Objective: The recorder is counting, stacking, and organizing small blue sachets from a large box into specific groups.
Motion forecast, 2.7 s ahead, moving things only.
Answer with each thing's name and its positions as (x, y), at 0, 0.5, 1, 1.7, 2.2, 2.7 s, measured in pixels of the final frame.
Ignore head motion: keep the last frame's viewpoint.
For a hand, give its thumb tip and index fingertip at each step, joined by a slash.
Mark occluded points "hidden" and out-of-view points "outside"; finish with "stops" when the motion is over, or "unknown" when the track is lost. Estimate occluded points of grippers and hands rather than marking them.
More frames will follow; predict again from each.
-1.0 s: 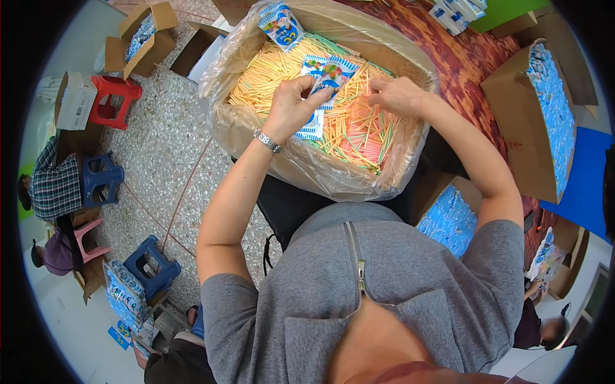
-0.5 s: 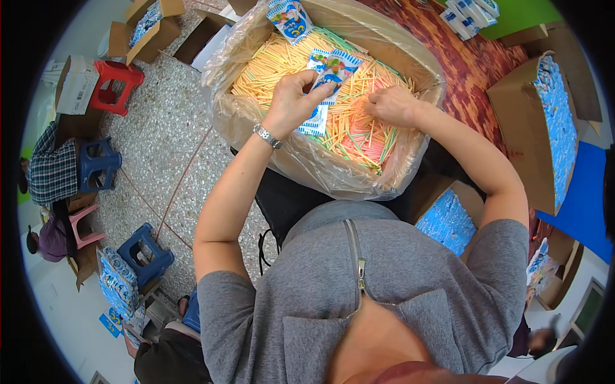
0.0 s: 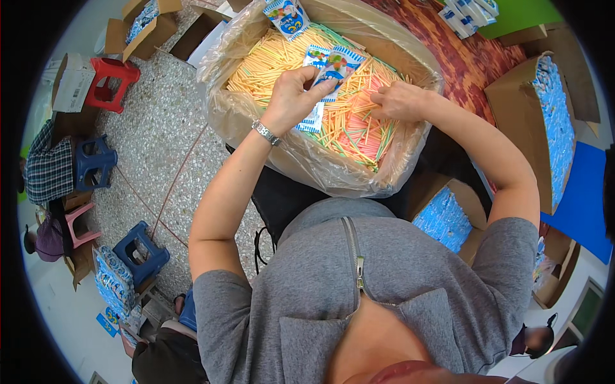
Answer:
blue and white sachet: (337, 70) (339, 70) (331, 61) (322, 52) (321, 58) (318, 59)
small bunch of colored sticks: hidden hidden (378, 110) (371, 83) (351, 39) (347, 51)
left hand: (334, 84)/(322, 92) (336, 84)/(326, 90) (331, 73)/(327, 81) (329, 65)/(320, 71) (327, 74)/(308, 76) (325, 72)/(305, 74)
right hand: (390, 114)/(382, 116) (390, 122)/(390, 120) (396, 109)/(397, 105) (363, 95)/(369, 100) (354, 54)/(373, 44) (357, 65)/(377, 51)

